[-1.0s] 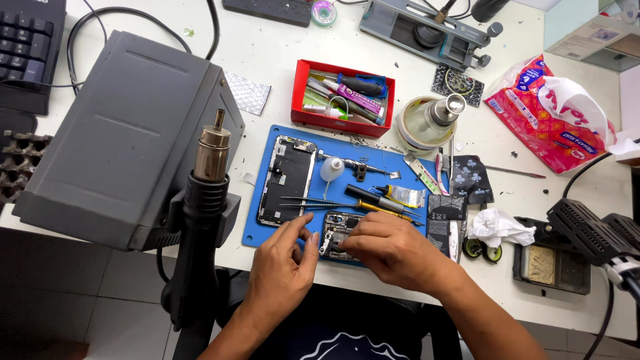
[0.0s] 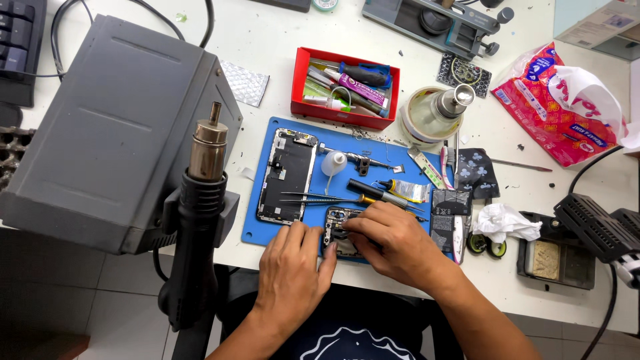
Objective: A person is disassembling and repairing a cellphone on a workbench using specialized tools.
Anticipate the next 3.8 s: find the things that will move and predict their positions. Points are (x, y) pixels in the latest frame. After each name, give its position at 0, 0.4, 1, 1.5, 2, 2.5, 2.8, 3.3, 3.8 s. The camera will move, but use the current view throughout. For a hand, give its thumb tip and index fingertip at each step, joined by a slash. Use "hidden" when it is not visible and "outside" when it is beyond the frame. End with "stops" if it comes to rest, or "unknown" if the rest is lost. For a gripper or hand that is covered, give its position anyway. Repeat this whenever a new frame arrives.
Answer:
right hand: (350, 232)/(343, 225) (346, 233)/(340, 228) (337, 229)/(331, 220) (342, 232)/(330, 220) (342, 231)/(334, 220) (345, 230)/(352, 230) (335, 238)/(331, 225) (337, 234)/(334, 225) (337, 230)/(334, 220)

